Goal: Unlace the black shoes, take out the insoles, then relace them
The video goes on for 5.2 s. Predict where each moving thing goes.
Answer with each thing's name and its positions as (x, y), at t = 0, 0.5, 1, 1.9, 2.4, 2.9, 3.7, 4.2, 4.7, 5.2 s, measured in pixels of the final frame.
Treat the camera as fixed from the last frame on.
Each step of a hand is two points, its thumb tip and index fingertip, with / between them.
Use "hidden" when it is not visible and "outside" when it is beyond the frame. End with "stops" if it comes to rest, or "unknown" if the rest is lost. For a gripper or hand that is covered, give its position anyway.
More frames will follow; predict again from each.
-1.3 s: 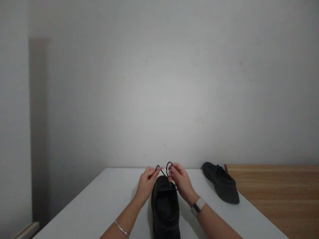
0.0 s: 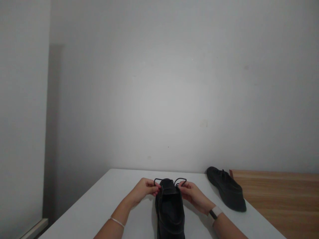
black shoelace: (175, 182) (175, 180) (175, 181) (171, 179) (175, 184) (181, 189) (173, 177) (180, 163) (175, 158) (171, 157)
black shoe: (170, 209) (170, 209) (170, 209) (170, 209) (169, 200) (169, 198) (170, 198) (170, 201) (171, 203) (169, 206)
left hand: (161, 189)/(161, 189) (162, 190)/(157, 192) (160, 183)/(160, 189) (164, 180)/(162, 188) (163, 190)/(162, 190) (169, 174)/(170, 175) (169, 175)/(167, 177) (174, 175)/(171, 176) (177, 187)/(177, 185) (177, 190)/(178, 189)
right hand: (179, 187)/(180, 189) (178, 189)/(178, 184) (178, 188)/(179, 189) (177, 181)/(175, 187) (176, 183)/(173, 186) (170, 173)/(171, 172) (171, 164)/(170, 161) (182, 128)/(181, 127) (172, 120)/(170, 119) (170, 117)/(167, 115)

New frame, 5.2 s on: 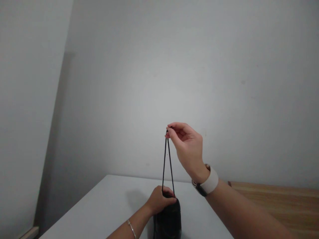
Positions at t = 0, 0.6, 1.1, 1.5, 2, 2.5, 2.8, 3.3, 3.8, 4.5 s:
black shoelace: (171, 167) (174, 171) (171, 182) (179, 195) (181, 210) (183, 217) (184, 219) (184, 218) stops
left hand: (175, 201)/(176, 200) (173, 161)/(170, 160) (160, 141)/(163, 142) (120, 165)/(124, 167) (148, 180)/(150, 182) (160, 199)/(159, 199) (160, 199)/(159, 200) stops
right hand: (171, 129)/(169, 126) (176, 133)/(173, 131) (195, 133)/(195, 132) (229, 173)/(229, 171) (193, 192)/(191, 190) (178, 199)/(179, 202) stops

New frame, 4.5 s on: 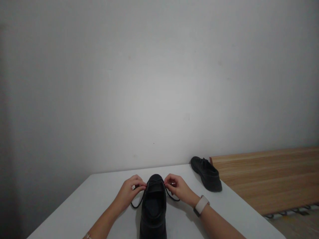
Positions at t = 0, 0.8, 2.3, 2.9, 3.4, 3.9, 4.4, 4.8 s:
black shoelace: (170, 196) (170, 207) (158, 178) (162, 185) (179, 200) (176, 195) (136, 199) (141, 183)
left hand: (147, 186)/(148, 188) (146, 185)/(148, 186) (152, 166)/(154, 168) (138, 160)/(136, 163) (147, 186)/(141, 194) (147, 183)/(145, 190) (148, 182)/(150, 184) (146, 164)/(150, 178)
right hand: (163, 184)/(165, 185) (165, 185)/(163, 185) (157, 164)/(155, 165) (167, 152)/(169, 155) (161, 184)/(167, 193) (167, 184)/(170, 187) (155, 174)/(158, 186) (150, 172)/(148, 185)

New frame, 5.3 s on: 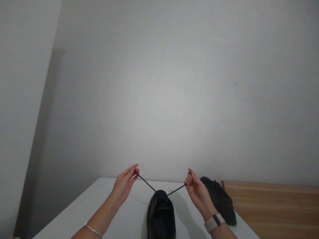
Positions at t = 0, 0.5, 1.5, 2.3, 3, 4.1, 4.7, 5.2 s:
black shoelace: (167, 195) (168, 199) (161, 202) (162, 202) (163, 202) (168, 187) (165, 191) (165, 201)
left hand: (135, 168)/(137, 166) (140, 183)/(142, 181) (155, 204)/(155, 205) (154, 204)/(155, 203) (154, 209)/(161, 208) (170, 174)/(167, 173) (164, 171)/(166, 173) (145, 184)/(147, 185)
right hand: (191, 174)/(189, 171) (185, 188)/(184, 188) (173, 205)/(176, 206) (172, 203)/(171, 206) (171, 202)/(166, 206) (168, 173)/(166, 174) (174, 178)/(172, 181) (185, 187)/(183, 187)

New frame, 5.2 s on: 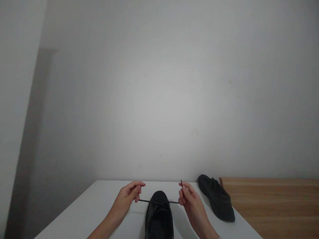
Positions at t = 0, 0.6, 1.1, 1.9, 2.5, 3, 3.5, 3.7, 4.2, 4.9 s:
black shoelace: (162, 202) (163, 202) (162, 204) (166, 194) (161, 185) (165, 191) (163, 193) (163, 193) (163, 193) (161, 197)
left hand: (142, 186)/(144, 187) (152, 206)/(154, 210) (153, 209)/(158, 210) (161, 179)/(160, 183) (162, 175)/(161, 181) (168, 187)/(168, 191) (164, 191)/(166, 193) (163, 192)/(167, 195) (160, 189)/(166, 190) (155, 191)/(155, 195)
right hand: (183, 187)/(181, 186) (175, 206)/(175, 210) (172, 208)/(167, 209) (166, 178)/(165, 182) (163, 176)/(162, 178) (171, 179)/(164, 181) (165, 189)/(162, 191) (167, 187)/(163, 186) (164, 189)/(163, 189) (171, 184)/(171, 191)

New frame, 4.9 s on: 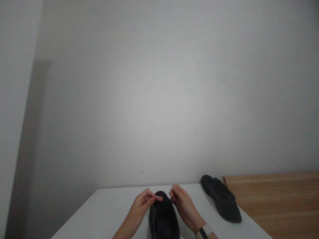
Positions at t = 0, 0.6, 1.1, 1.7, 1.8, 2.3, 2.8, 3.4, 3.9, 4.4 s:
black shoe: (164, 218) (158, 223) (159, 225) (159, 225) (159, 225) (159, 225) (159, 225) (159, 225) (159, 225) (159, 223)
left hand: (156, 196)/(157, 199) (159, 193)/(159, 191) (166, 198)/(165, 203) (163, 196)/(160, 200) (163, 196)/(160, 201) (163, 203)/(161, 201) (159, 203)/(160, 203) (160, 198)/(161, 200) (160, 200)/(156, 206) (147, 192)/(152, 196)
right hand: (172, 187)/(173, 195) (171, 187)/(169, 193) (164, 191)/(161, 193) (169, 189)/(168, 191) (169, 190)/(168, 192) (163, 197)/(162, 197) (162, 198)/(162, 201) (162, 197)/(162, 199) (165, 199)/(165, 200) (167, 219)/(165, 201)

